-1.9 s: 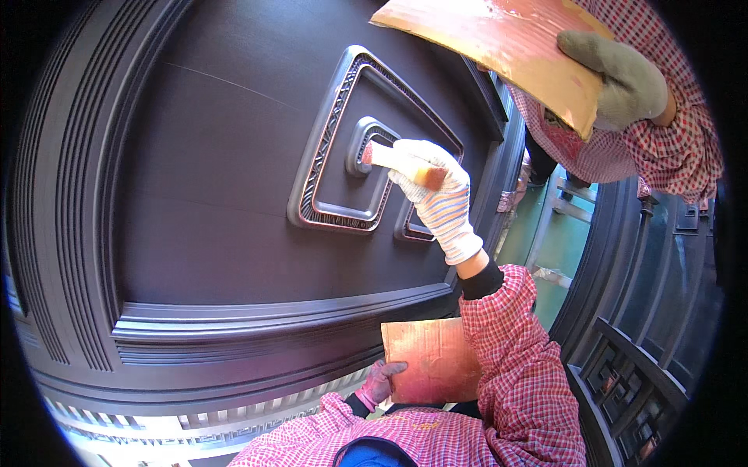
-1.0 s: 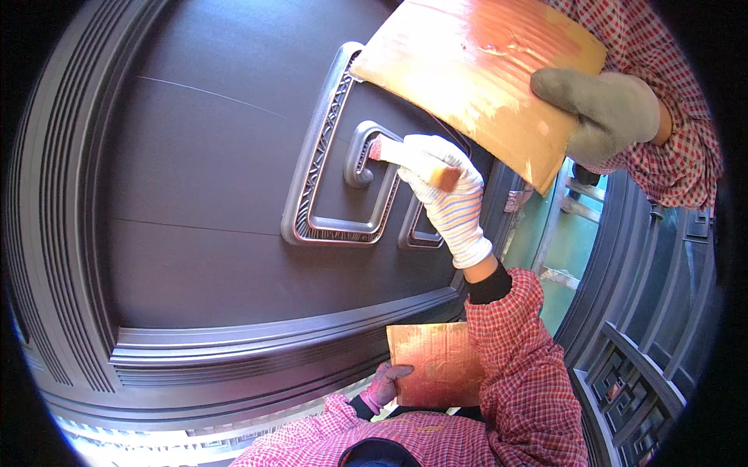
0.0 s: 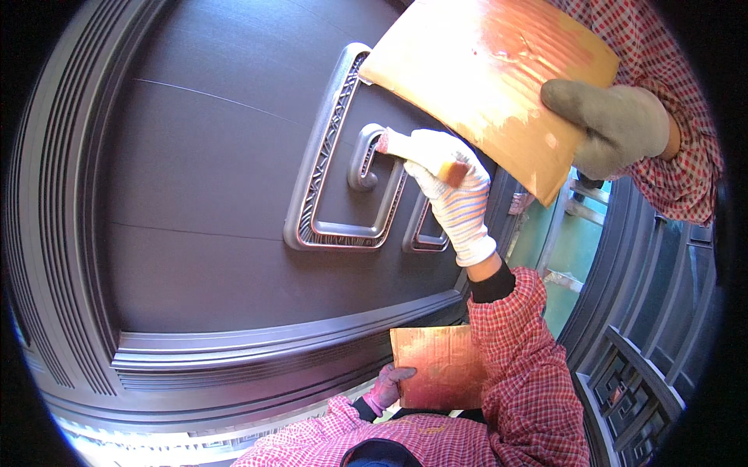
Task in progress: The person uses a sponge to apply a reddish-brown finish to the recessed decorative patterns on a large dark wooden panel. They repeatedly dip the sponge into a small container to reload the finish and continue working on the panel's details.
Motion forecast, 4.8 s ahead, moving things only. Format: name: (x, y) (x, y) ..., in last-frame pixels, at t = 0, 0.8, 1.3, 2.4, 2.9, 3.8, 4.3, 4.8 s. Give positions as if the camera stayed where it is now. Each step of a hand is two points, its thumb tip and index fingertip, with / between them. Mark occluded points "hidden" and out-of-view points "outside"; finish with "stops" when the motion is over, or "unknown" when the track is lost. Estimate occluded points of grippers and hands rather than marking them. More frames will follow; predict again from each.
yellow sponge with reddish-brown ends: (423, 158) (427, 143) (430, 145) (433, 151) (441, 161) (442, 163) (440, 175) (434, 189)
right hand: (405, 171)/(415, 146) (411, 156)/(419, 136) (411, 159)/(422, 136) (412, 165)/(421, 141) (426, 172)/(434, 152) (428, 171)/(434, 153) (427, 183)/(432, 168) (423, 194)/(430, 178)

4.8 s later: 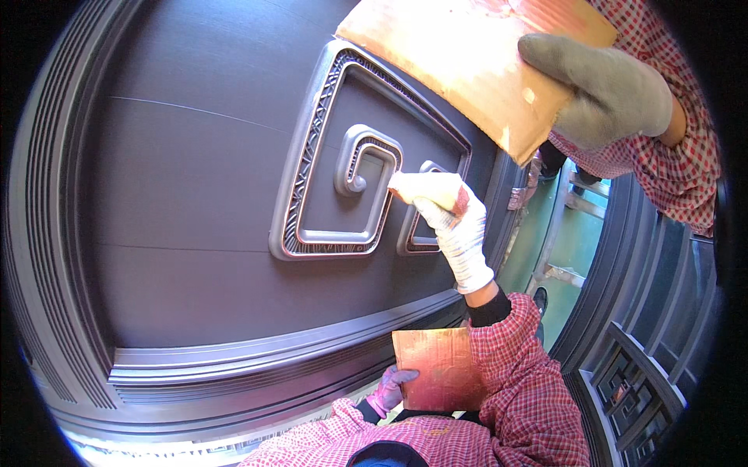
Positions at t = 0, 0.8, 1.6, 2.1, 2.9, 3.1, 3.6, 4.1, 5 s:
yellow sponge with reddish-brown ends: (429, 190) (431, 180) (438, 165) (436, 184) (407, 179) (399, 180) (407, 166) (418, 148) (418, 150)
right hand: (418, 196)/(424, 179) (417, 194)/(426, 174) (425, 179)/(437, 160) (421, 199)/(432, 178) (394, 192)/(400, 165) (390, 189)/(394, 166) (392, 182)/(401, 152) (400, 166)/(408, 141) (407, 164)/(412, 135)

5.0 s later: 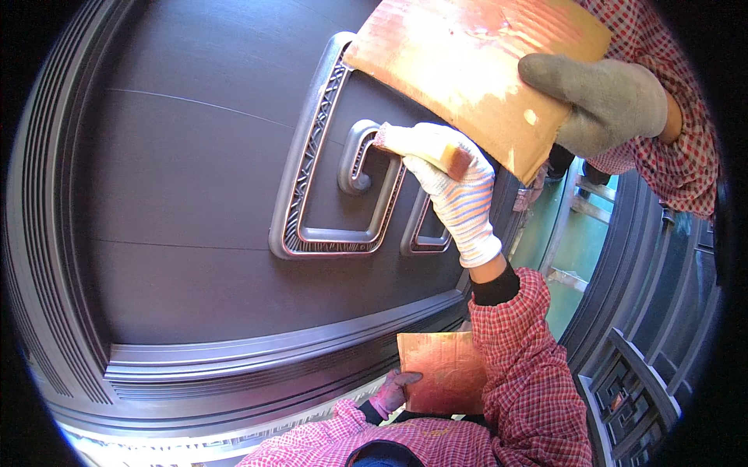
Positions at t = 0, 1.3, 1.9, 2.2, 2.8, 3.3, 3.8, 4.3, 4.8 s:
copper-stained cardboard sheet: (445, 372) (453, 373) (449, 391) (445, 407) (447, 410) (446, 377) (457, 373) (453, 369) (452, 366)
yellow sponge with reddish-brown ends: (424, 147) (523, 268) (555, 387) (519, 447) (501, 438) (564, 345) (482, 147) (449, 70) (440, 71)
left hand: (415, 376)/(426, 368) (420, 379)/(434, 366) (410, 398)/(425, 369) (400, 412)/(422, 376) (406, 415)/(429, 380) (407, 386)/(420, 362) (429, 381)/(438, 366) (424, 377)/(433, 368) (420, 369)/(429, 360)
right hand: (412, 162)/(419, 132) (511, 276)/(523, 258) (531, 405)/(570, 368) (497, 453)/(530, 433) (487, 444)/(501, 425) (543, 357)/(563, 332) (479, 166)/(504, 134) (481, 110)/(493, 82) (447, 84)/(452, 59)

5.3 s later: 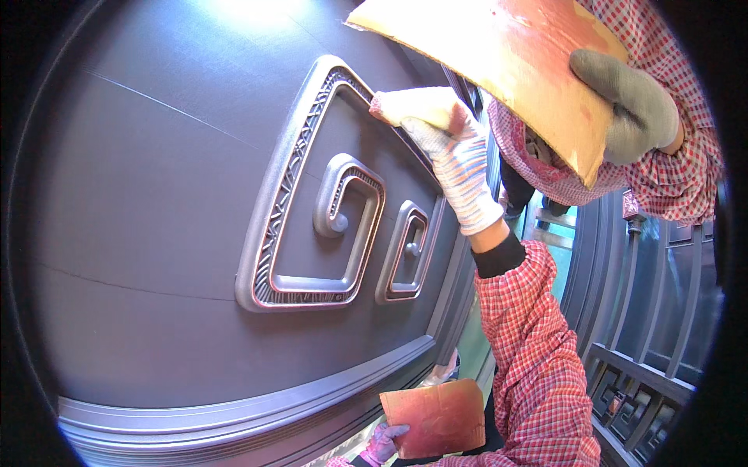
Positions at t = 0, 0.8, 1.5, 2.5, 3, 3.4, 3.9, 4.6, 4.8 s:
copper-stained cardboard sheet: (435, 418) (433, 417) (436, 416) (442, 417) (422, 439) outside (345, 458) outside outside
yellow sponge with reddish-brown ends: (416, 109) (432, 132) (446, 154) (530, 312) (542, 386) (577, 394) (506, 393) (501, 401) (473, 436)
left hand: (404, 425)/(410, 415) (403, 426)/(410, 417) (404, 425)/(412, 415) (410, 427)/(418, 411) (386, 456)/(401, 434) outside/(366, 465) outside/(324, 453) outside outside
right hand: (416, 125)/(416, 111) (425, 146)/(431, 126) (438, 167)/(446, 147) (521, 318)/(529, 303) (534, 396)/(543, 377) (571, 405)/(580, 384) (497, 408)/(511, 379) (497, 416)/(501, 391) (461, 448)/(463, 429)

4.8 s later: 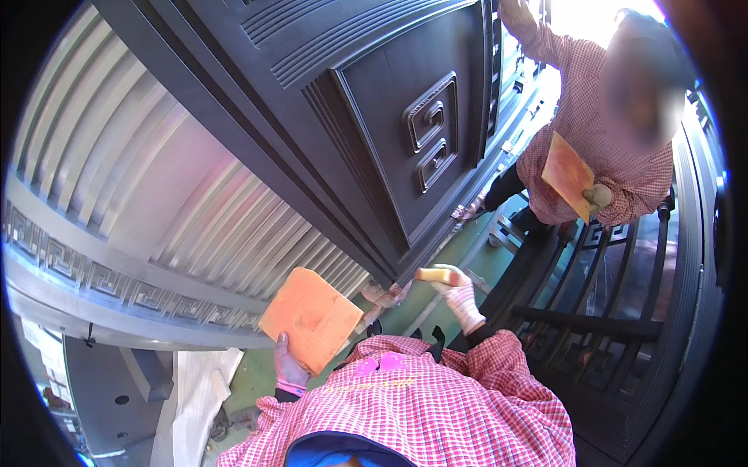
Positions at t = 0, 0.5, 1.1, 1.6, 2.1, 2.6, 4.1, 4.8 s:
copper-stained cardboard sheet: (310, 319) (304, 312) (309, 313) (342, 314) (325, 337) (274, 411) (224, 445) outside
yellow sponge with reddish-brown ends: (437, 276) (342, 284) (438, 191) hidden hidden hidden hidden hidden
left hand: (280, 334)/(293, 322) (271, 330)/(289, 318) (282, 331)/(294, 318) (309, 330)/(329, 317) (303, 362)/(316, 343) (273, 438)/(272, 422) (231, 462)/(231, 453) outside
right hand: (426, 284)/(432, 268) (346, 286)/(339, 270) (428, 196)/(435, 186) (360, 290)/(350, 279) (337, 334)/(326, 331) (348, 240)/(341, 234) (259, 348)/(245, 342) (257, 332)/(253, 323)

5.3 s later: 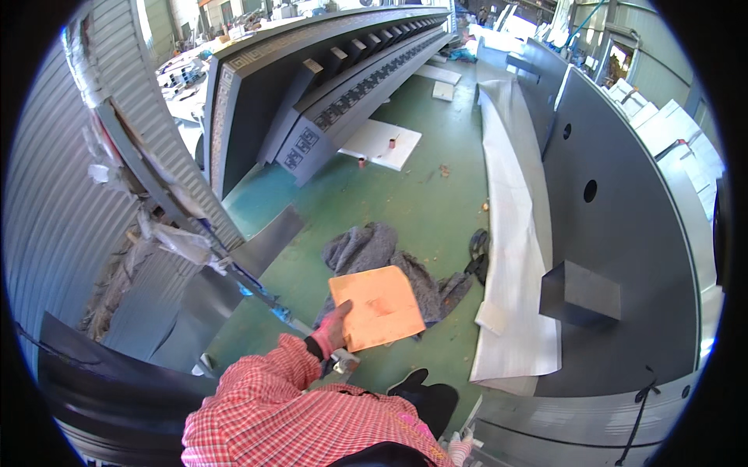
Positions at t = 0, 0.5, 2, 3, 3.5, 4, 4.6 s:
copper-stained cardboard sheet: (376, 307) (396, 281) (440, 185) (448, 118) (419, 121) (395, 122) (375, 162)
left hand: (349, 302)/(362, 302) (373, 282)/(381, 278) (428, 181)/(429, 185) (439, 114)/(440, 120) (413, 117)/(412, 125) (387, 116)/(388, 124) (366, 153)/(367, 162)
right hand: (451, 431)/(464, 424) (493, 353)/(500, 347) (543, 178)/(536, 176) unknown

